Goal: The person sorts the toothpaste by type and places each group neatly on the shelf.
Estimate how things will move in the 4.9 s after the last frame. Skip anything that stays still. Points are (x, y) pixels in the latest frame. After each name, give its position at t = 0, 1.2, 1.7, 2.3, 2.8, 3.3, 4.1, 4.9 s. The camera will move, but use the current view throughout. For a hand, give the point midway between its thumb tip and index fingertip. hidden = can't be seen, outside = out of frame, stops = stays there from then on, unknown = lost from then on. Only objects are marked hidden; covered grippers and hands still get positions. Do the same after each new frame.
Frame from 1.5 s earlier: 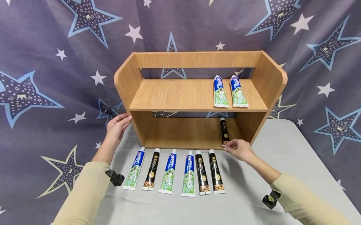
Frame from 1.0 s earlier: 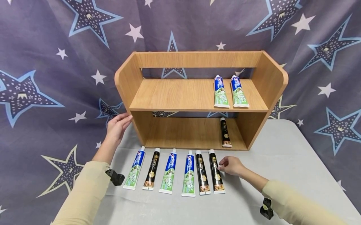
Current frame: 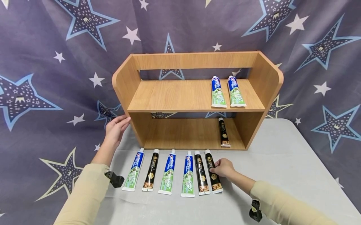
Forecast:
black toothpaste tube: (213, 172) (209, 164) (210, 154) (210, 136) stops
right hand: (209, 169) (204, 161) (205, 152) (205, 135) (210, 129) (208, 131) (206, 129) (207, 144)

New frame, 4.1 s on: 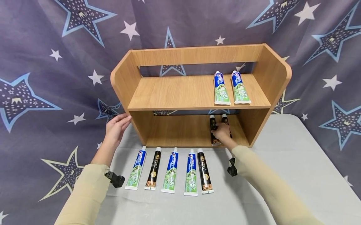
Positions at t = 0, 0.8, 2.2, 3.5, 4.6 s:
black toothpaste tube: (204, 171) (204, 171) (204, 171) (206, 170) (207, 157)
right hand: (208, 126) (210, 142) (201, 168) (202, 167) (203, 154)

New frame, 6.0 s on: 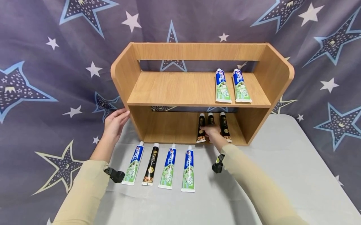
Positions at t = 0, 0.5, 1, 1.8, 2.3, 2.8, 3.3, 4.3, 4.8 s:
right hand: (201, 128) (197, 127) (196, 126) (197, 125) (202, 132) (202, 149) (195, 161) (186, 167) (184, 167)

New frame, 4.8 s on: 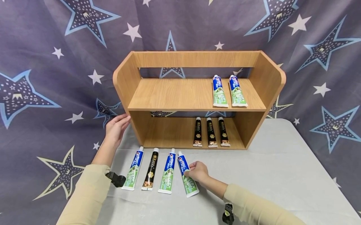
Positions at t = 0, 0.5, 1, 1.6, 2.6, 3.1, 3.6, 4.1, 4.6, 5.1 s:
blue and green toothpaste tube: (187, 174) (187, 177) (191, 175) (194, 163) (200, 150) (203, 138) (201, 121) (198, 97) (197, 89) (196, 92)
right hand: (184, 171) (183, 173) (186, 171) (189, 160) (197, 145) (198, 132) (198, 114) (196, 93) (202, 82) (194, 89)

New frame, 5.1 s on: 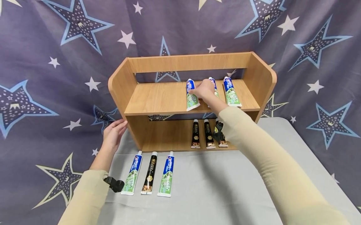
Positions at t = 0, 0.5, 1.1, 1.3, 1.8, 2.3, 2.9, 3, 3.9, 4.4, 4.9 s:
left hand: (124, 121) (123, 120) (123, 121) (124, 125) (133, 139) (150, 151) (161, 159) (163, 160) (167, 166) (169, 167) (171, 163)
right hand: (189, 92) (190, 90) (204, 89) (215, 92) (241, 109) (255, 119) stops

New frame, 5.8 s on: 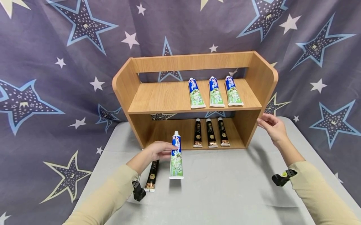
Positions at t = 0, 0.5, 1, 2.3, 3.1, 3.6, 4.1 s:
blue and green toothpaste tube: (177, 156) (178, 150) (180, 147) (178, 104) (177, 92) stops
left hand: (173, 147) (175, 142) (178, 136) (174, 96) (172, 87) (165, 84) (165, 86)

